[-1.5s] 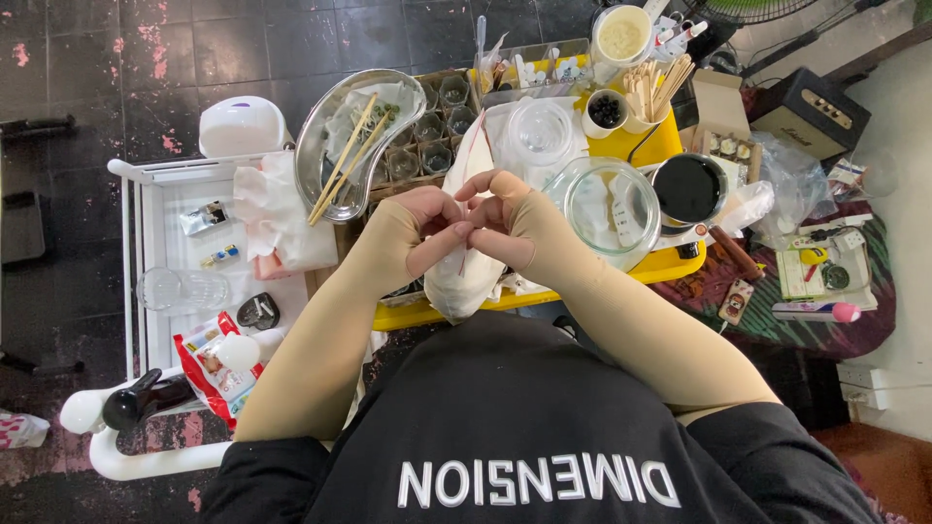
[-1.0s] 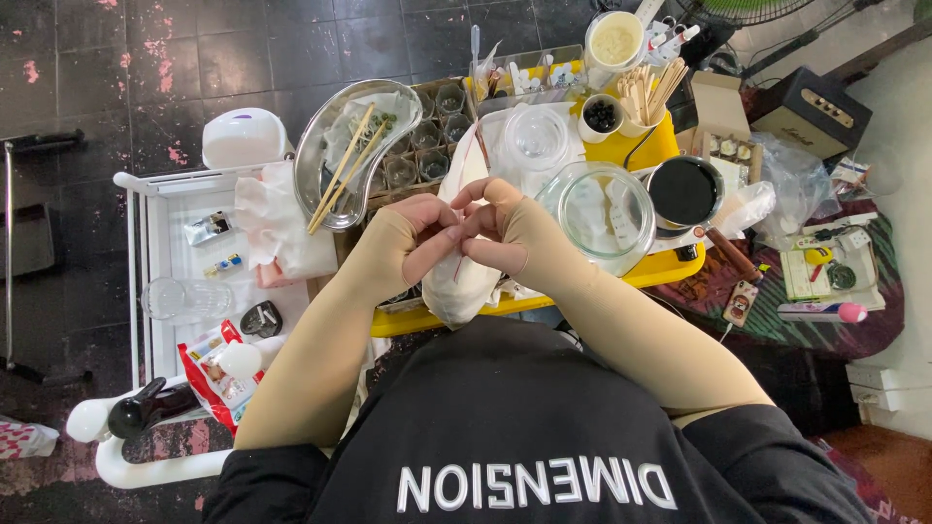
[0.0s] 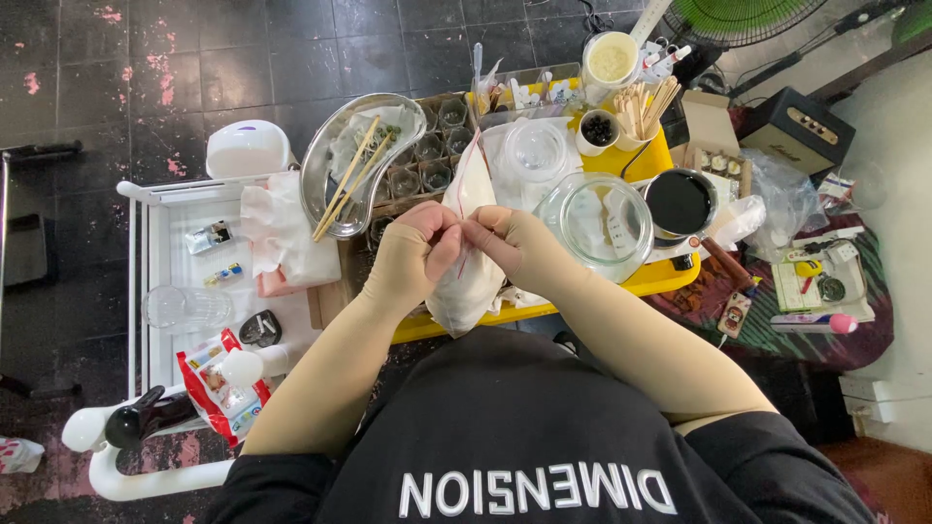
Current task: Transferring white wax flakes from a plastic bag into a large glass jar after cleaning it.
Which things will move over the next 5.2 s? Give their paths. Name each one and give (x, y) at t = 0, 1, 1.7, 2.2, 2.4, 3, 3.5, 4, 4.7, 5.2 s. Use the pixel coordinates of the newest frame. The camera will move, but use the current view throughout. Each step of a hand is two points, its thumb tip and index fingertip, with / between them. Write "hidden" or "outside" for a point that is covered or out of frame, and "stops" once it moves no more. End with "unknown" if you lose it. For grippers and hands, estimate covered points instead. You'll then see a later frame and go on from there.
left hand: (458, 235)/(456, 237) (452, 228)/(457, 244) (459, 237)/(457, 255) (456, 240)/(459, 253) (453, 245)/(456, 262) (461, 236)/(463, 246) (457, 223)/(472, 243) (463, 229)/(476, 249) (461, 236)/(467, 261) (447, 233)/(448, 260)
right hand: (467, 228)/(475, 248) (470, 234)/(473, 244) (474, 248)/(465, 253) (473, 241)/(470, 247) (470, 256)/(467, 260) (483, 227)/(482, 234) (469, 250)/(472, 235) (463, 254)/(475, 243) (467, 261)/(470, 242) (484, 256)/(492, 244)

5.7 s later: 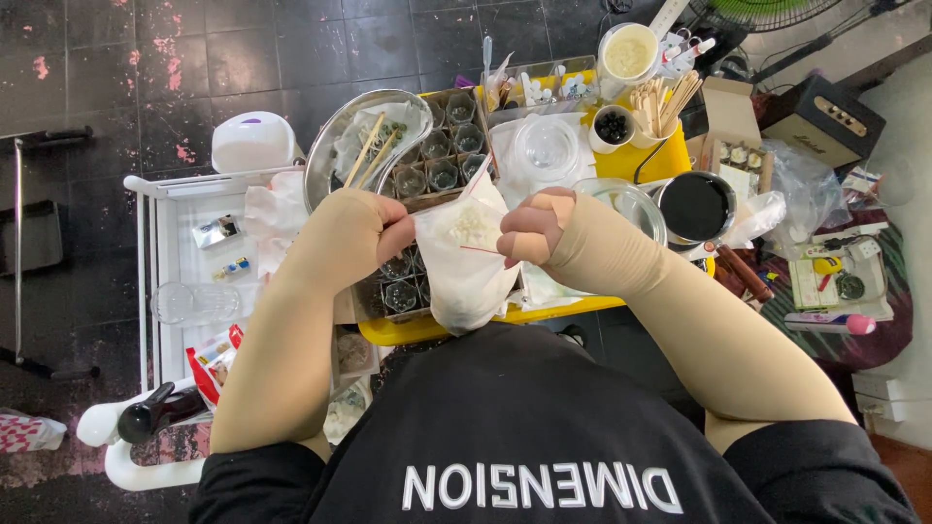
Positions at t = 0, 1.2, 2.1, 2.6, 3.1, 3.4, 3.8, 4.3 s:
plastic zip bag of white wax flakes: (466, 250) (473, 258) (490, 248) (491, 243) (489, 243) (467, 241) (463, 239) (458, 240)
left hand: (415, 228)/(402, 236) (406, 247)/(399, 245) (465, 262)/(453, 255) (458, 239)/(452, 232) (439, 242)/(433, 187) (443, 170)/(468, 149) (455, 184)/(484, 182) (440, 181)/(466, 174)
right hand: (519, 260)/(510, 253) (550, 271)/(550, 252) (537, 224)/(532, 218) (520, 267)/(553, 183) (477, 327)/(543, 227) (480, 328)/(525, 242) (461, 356)/(517, 262) (455, 333)/(478, 263)

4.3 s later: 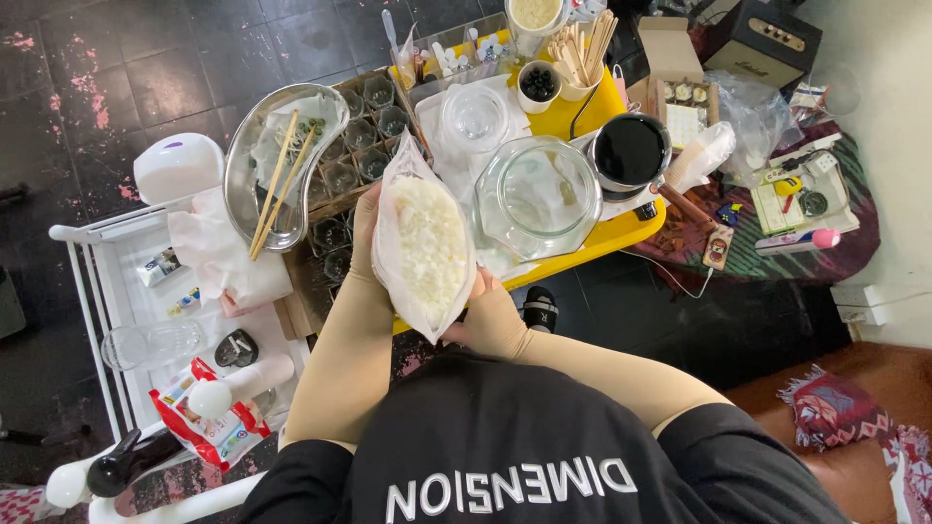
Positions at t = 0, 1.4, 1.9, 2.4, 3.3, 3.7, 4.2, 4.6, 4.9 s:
plastic zip bag of white wax flakes: (424, 242) (668, 267) (689, 252) (688, 241) (694, 245) (734, 241) (733, 216) (731, 202) (731, 201)
left hand: (394, 186)/(420, 175) (651, 257)/(641, 228) (647, 244)/(650, 215) (645, 220)/(669, 213) (617, 243)/(611, 238) (692, 206)/(698, 141) (632, 218)/(666, 111) (646, 179)/(649, 129) (648, 148)/(651, 135)
right hand: (437, 334)/(448, 262) (752, 330)/(706, 259) (790, 322)/(728, 250) (782, 296)/(733, 243) (774, 318)/(760, 236) (780, 288)/(759, 210) (745, 321)/(732, 255) (737, 344)/(726, 280) (743, 344)/(731, 279)

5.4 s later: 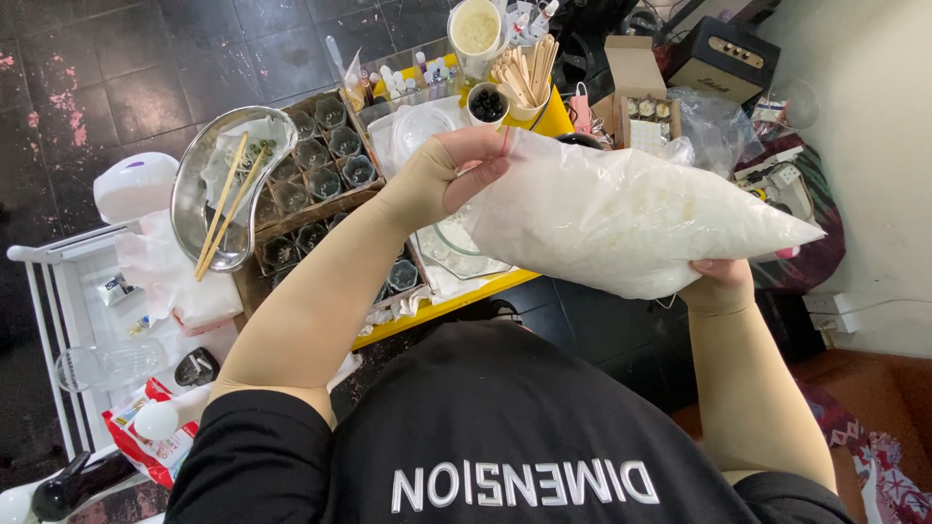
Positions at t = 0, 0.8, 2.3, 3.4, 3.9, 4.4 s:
plastic zip bag of white wax flakes: (619, 213) (608, 199) (531, 153) (503, 150) (484, 159) (482, 162)
left hand: (506, 166)/(520, 161) (465, 180)/(472, 173) (400, 203)/(404, 200) (377, 218)/(378, 209) (359, 225)/(362, 215) (363, 226)/(367, 218)
right hand: (683, 258)/(672, 185) (689, 216)/(665, 146) (622, 128)/(583, 71) (584, 109)/(544, 67) (564, 125)/(519, 82) (562, 128)/(515, 83)

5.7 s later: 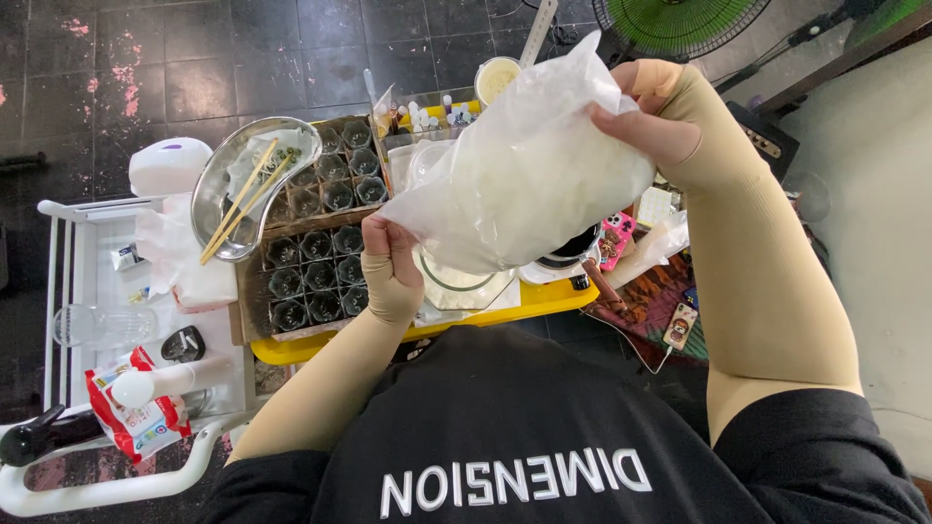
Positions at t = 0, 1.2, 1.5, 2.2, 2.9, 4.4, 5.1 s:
plastic zip bag of white wax flakes: (521, 167) (517, 161) (511, 155) (526, 168) (500, 181) (489, 172) (505, 155)
left hand: (397, 228)/(405, 216) (398, 213)/(397, 202) (387, 218)/(387, 207) (380, 209)/(388, 205) (390, 210)/(395, 212) (407, 210)/(394, 201) (403, 207)/(403, 206)
right hand: (594, 125)/(584, 111) (581, 99)/(568, 114) (584, 101)/(582, 127) (611, 230)/(585, 102) (587, 151)/(573, 149) (601, 123)/(622, 118) (576, 126)/(624, 116)

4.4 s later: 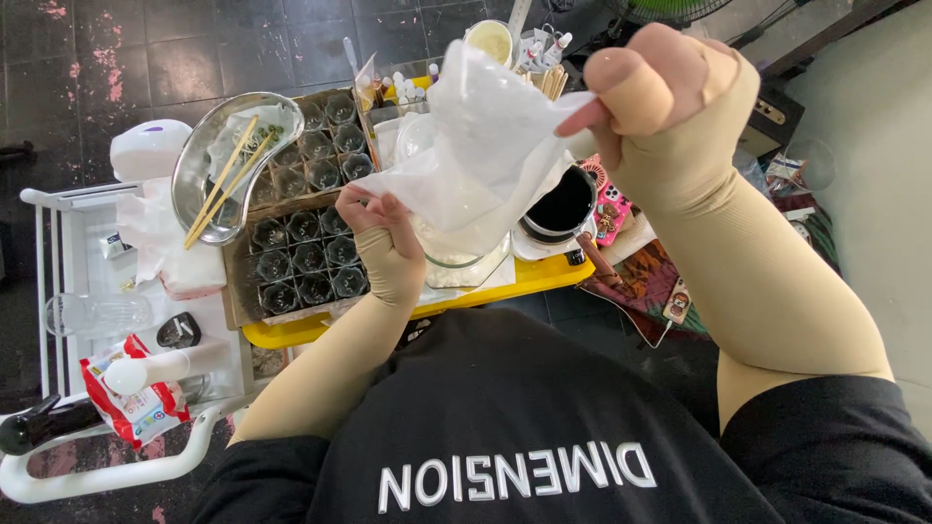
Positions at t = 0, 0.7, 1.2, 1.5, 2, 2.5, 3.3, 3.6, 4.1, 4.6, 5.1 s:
plastic zip bag of white wax flakes: (473, 153) (489, 134) (509, 134) (504, 146) (508, 189) (506, 192) (501, 207) (495, 200) (496, 169) (501, 162) (474, 236)
left hand: (392, 197)/(378, 188) (389, 194)/(388, 192) (379, 193)/(378, 191) (376, 196)/(374, 192) (371, 197)/(368, 192) (370, 192)/(367, 187) (376, 196)/(374, 190) (373, 197)/(372, 194) (366, 196)/(367, 191) (367, 195)/(368, 192) (353, 196)/(365, 186)
right hand: (587, 96)/(608, 89) (561, 100)/(611, 86) (652, 129)/(678, 93) (669, 79)/(649, 75) (635, 134)/(626, 84) (613, 136)/(607, 121) (582, 162)/(547, 123) (579, 175)/(545, 127) (552, 129)/(534, 57) (545, 138)/(560, 100) (630, 154)/(616, 146)

